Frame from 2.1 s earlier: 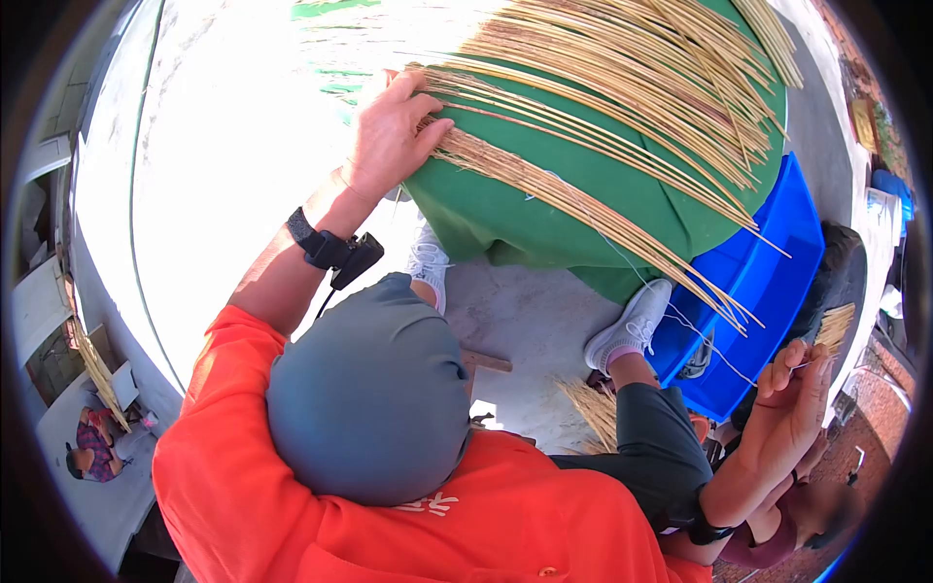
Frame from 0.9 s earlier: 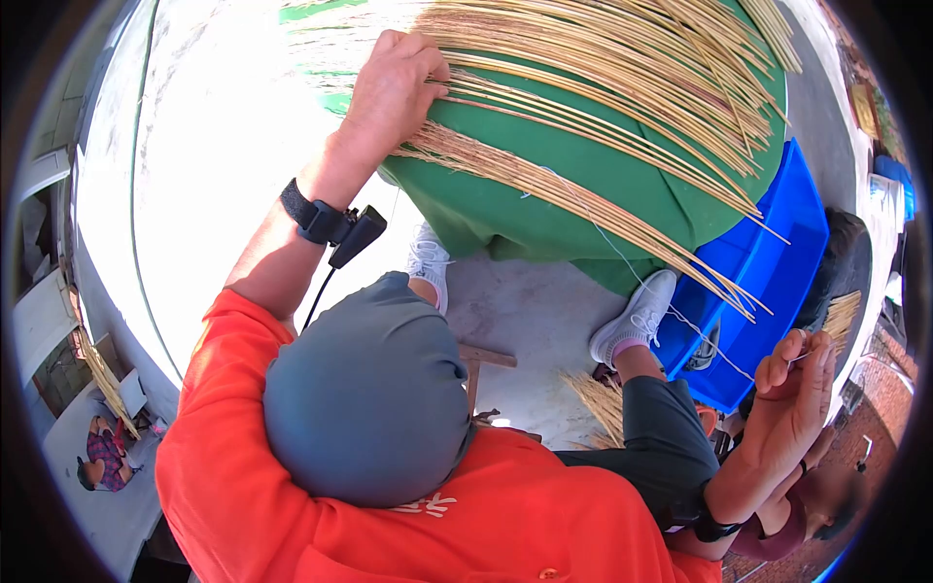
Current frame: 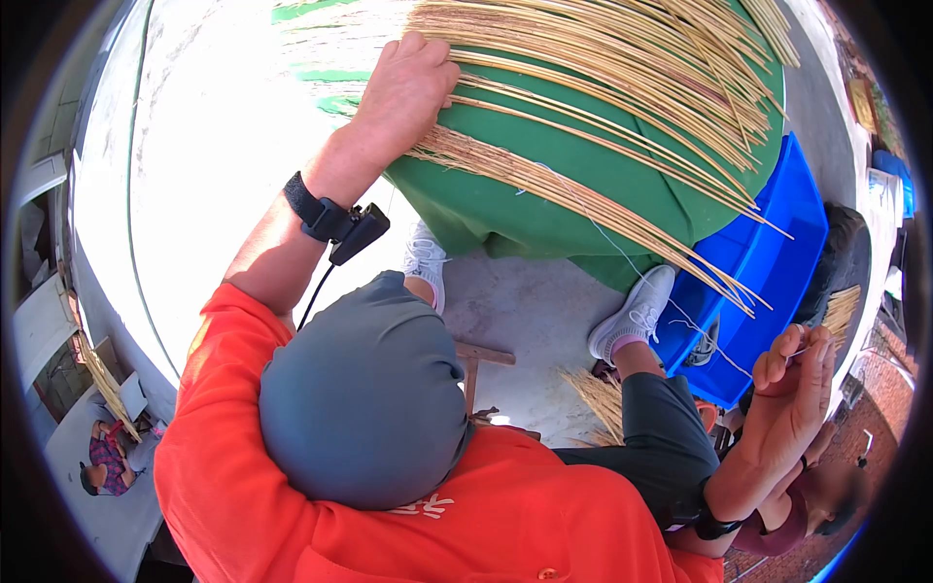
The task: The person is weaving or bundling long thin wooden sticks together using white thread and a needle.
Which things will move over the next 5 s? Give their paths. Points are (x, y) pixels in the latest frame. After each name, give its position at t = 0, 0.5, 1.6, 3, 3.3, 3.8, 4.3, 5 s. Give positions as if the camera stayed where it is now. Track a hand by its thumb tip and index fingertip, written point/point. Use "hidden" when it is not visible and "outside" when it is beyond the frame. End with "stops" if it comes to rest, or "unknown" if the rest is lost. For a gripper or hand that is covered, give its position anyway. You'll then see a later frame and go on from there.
needle with white thread: (800, 351) (798, 352) (697, 297) (675, 269) stops
small bunch of thin sticks: (583, 133) (596, 144) (680, 271) (684, 238) stops
left hand: (445, 92)/(446, 84) (435, 92)/(450, 84) (656, 278)/(646, 276) (675, 238)/(669, 251) stops
right hand: (821, 344)/(813, 326) (822, 342)/(813, 330) (717, 277)/(707, 267) (671, 283)/(659, 284) (671, 283)/(659, 286) (668, 284)/(656, 280) (667, 280)/(656, 277) (672, 279)/(661, 274)

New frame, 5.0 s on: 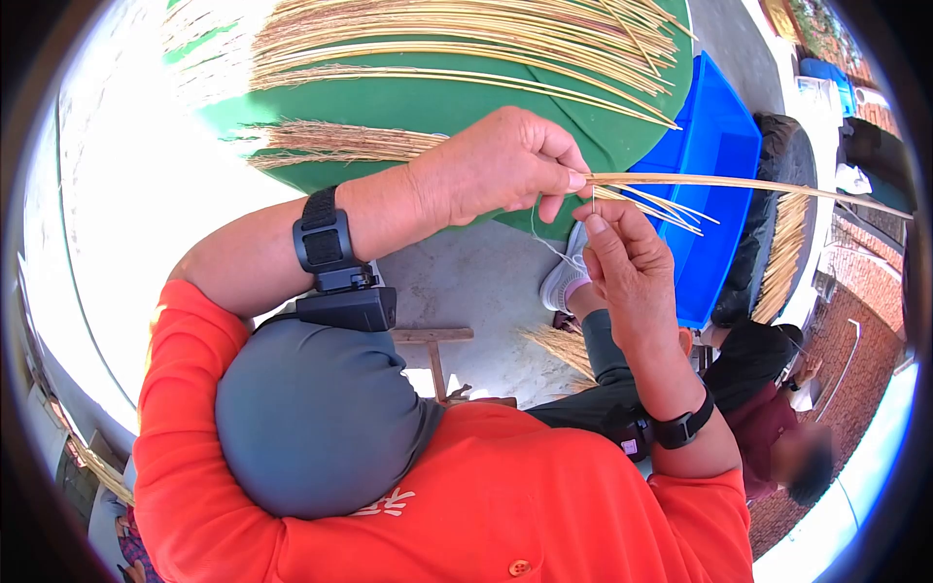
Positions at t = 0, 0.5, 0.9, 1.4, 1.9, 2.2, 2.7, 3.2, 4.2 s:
needle with white thread: (593, 200) (599, 203) (601, 203) (609, 197) (599, 209) (601, 209) (607, 193) (617, 196) (600, 132)
small bunch of thin sticks: (602, 178) (608, 187) (608, 187) (615, 177) (609, 192) (611, 193) (616, 192) (624, 204) (605, 133)
left hand: (583, 177)/(580, 191) (592, 183)/(587, 198) (588, 189)/(587, 204) (597, 179)/(605, 187) (584, 183)/(583, 195) (584, 188)/(585, 196) (593, 185)/(595, 192) (598, 195)/(602, 202) (581, 125)/(576, 119)
right hand: (590, 215)/(578, 213) (598, 217)/(584, 222) (597, 215)/(586, 223) (606, 216)/(596, 215) (599, 228)/(587, 233) (599, 227)/(588, 232) (604, 213)/(597, 211) (610, 210)/(605, 206) (605, 147)/(618, 126)

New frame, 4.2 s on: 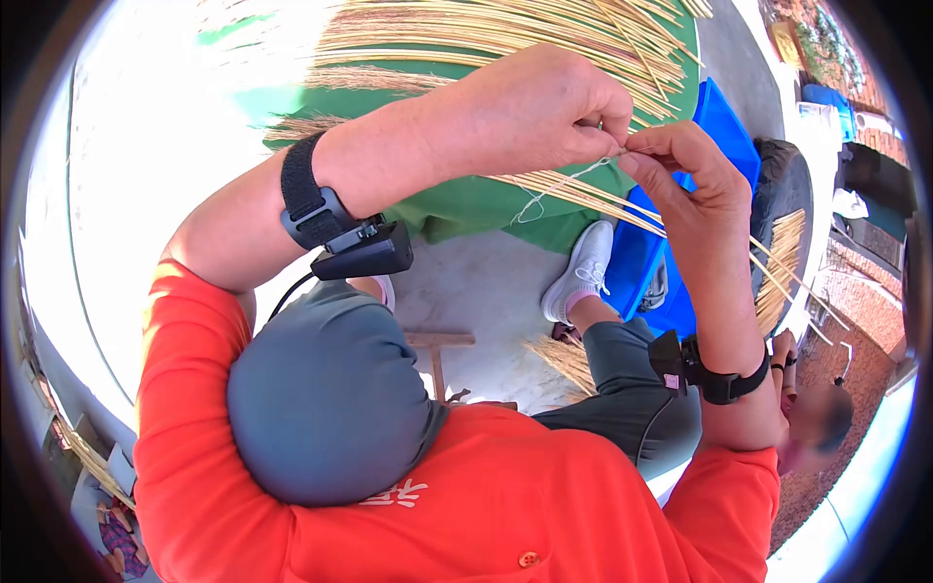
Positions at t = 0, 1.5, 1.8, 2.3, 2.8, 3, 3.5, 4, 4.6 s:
needle with white thread: (621, 150) (849, 184) (852, 188) (863, 136) (782, 261) (720, 232) (762, 271) (759, 286) (747, 283)
small bunch of thin sticks: (625, 152) (515, 148) (515, 151) (511, 153) (509, 153) (506, 152) (499, 148) hidden hidden
left hand: (606, 143)/(601, 138) (454, 118)/(451, 117) (452, 124)/(453, 124) (447, 126)/(451, 126) (446, 125)/(444, 126) (446, 126)/(445, 126) (440, 124)/(440, 124) (396, 64)/(402, 59) (406, 67)/(407, 66)
right hand: (625, 163)/(637, 146) (884, 171)/(878, 170) unknown

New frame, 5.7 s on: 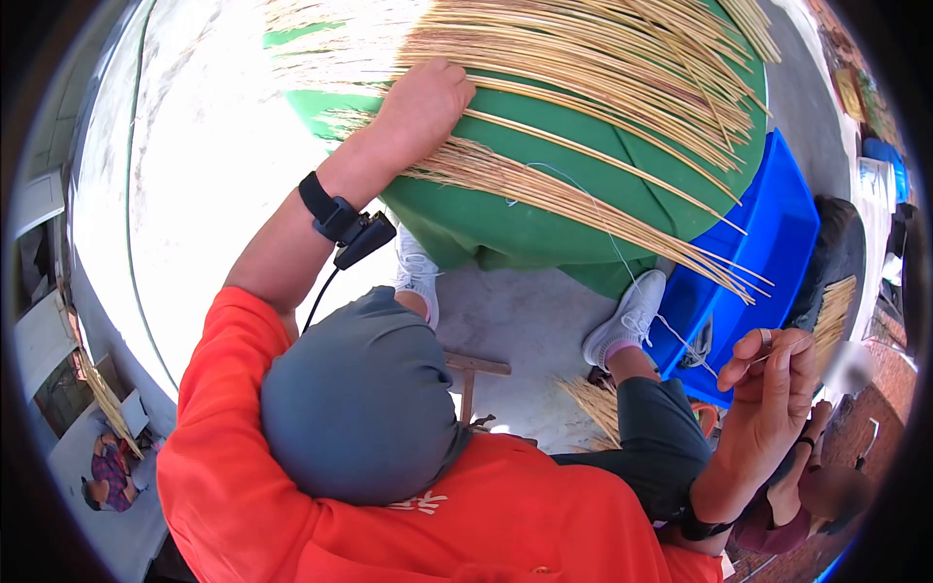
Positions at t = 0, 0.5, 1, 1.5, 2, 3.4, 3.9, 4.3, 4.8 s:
needle with white thread: (760, 360) (749, 302) (715, 309) (708, 304) (700, 283) (676, 278) (681, 278) stops
small bunch of thin sticks: (561, 117) (699, 223) (686, 277) (685, 277) (687, 239) (682, 240) (687, 248) (688, 249) (688, 271)
left hand: (457, 100)/(456, 97) (696, 221)/(688, 222) (691, 283)/(682, 283) (684, 278)/(678, 284) (676, 246)/(671, 253) (673, 243)/(670, 254) (683, 253)/(676, 260) (683, 252)/(673, 262) (682, 272)/(673, 280)
right hand: (785, 342)/(775, 342) (747, 314)/(743, 282) (732, 290)/(725, 287) (725, 286)/(717, 274) (687, 289)/(684, 295) (674, 298)/(668, 286) (674, 301)/(670, 287) (676, 298)/(669, 283) (678, 297)/(671, 291)

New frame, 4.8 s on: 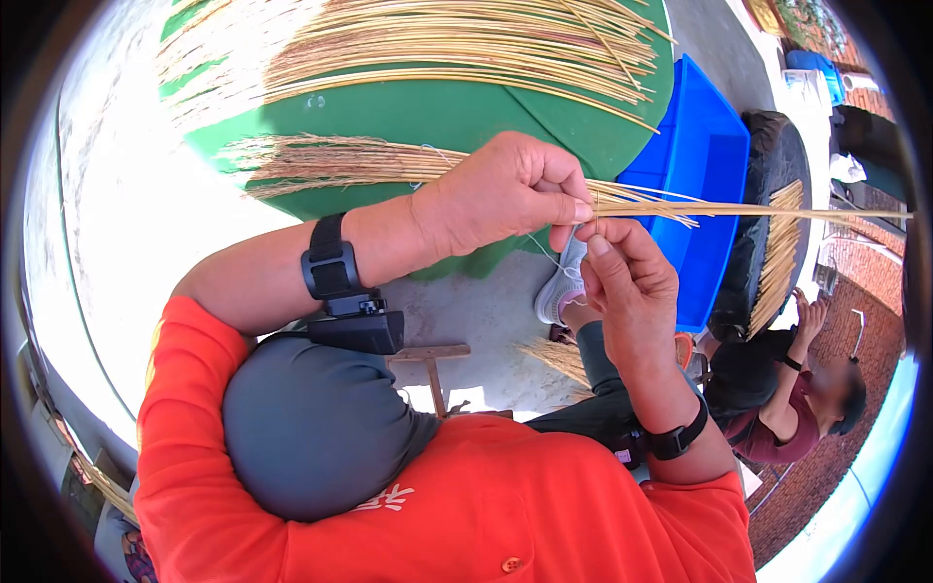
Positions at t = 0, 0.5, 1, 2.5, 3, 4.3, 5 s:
needle with white thread: (595, 223) (614, 199) (611, 214) (853, 311) (849, 303) (814, 270) (800, 270)
small bunch of thin sticks: (606, 208) (619, 216) (621, 218) (485, 147) (486, 149) (472, 150) (472, 150)
small bunch of thin sticks: hidden hidden hidden hidden hidden (470, 75) (454, 85)
left hand: (588, 210)/(582, 221) (594, 212)/(588, 219) (591, 212)/(585, 210) (414, 129)/(412, 130) (406, 133)/(410, 132) (396, 100)/(396, 65) (356, 87)/(358, 80)
right hand: (593, 237)/(584, 232) (610, 219)/(595, 219) (612, 227)/(627, 203) (873, 323)/(856, 323) (868, 307)/(852, 307) (833, 267)/(814, 252) (818, 265)/(806, 244)

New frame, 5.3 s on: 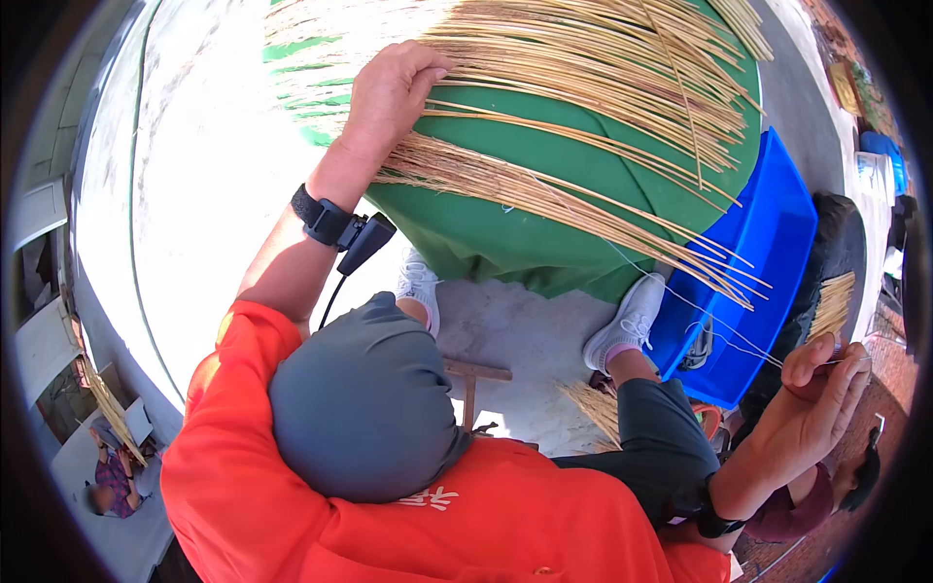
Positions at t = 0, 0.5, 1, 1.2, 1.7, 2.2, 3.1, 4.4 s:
needle with white thread: (834, 361) (829, 358) (826, 358) (827, 356) (825, 358) (824, 355) (824, 352) (756, 313)
small bunch of thin sticks: (557, 130) (562, 131) (565, 130) (565, 130) (553, 128) (547, 124) (532, 126) (529, 57)
left hand: (441, 71)/(443, 64) (448, 109)/(445, 105) (429, 79)/(435, 80) (422, 53)/(427, 50) (429, 87)/(433, 87) (442, 101)/(445, 96) (370, 80)/(378, 74) (431, 61)/(434, 55)
right hand: (852, 359)/(843, 339) (847, 354)/(840, 338) (849, 352)/(841, 338) (847, 350)/(839, 339) (841, 353)/(834, 344) (842, 348)/(834, 334) (837, 351)/(829, 334) (774, 317)/(772, 315)

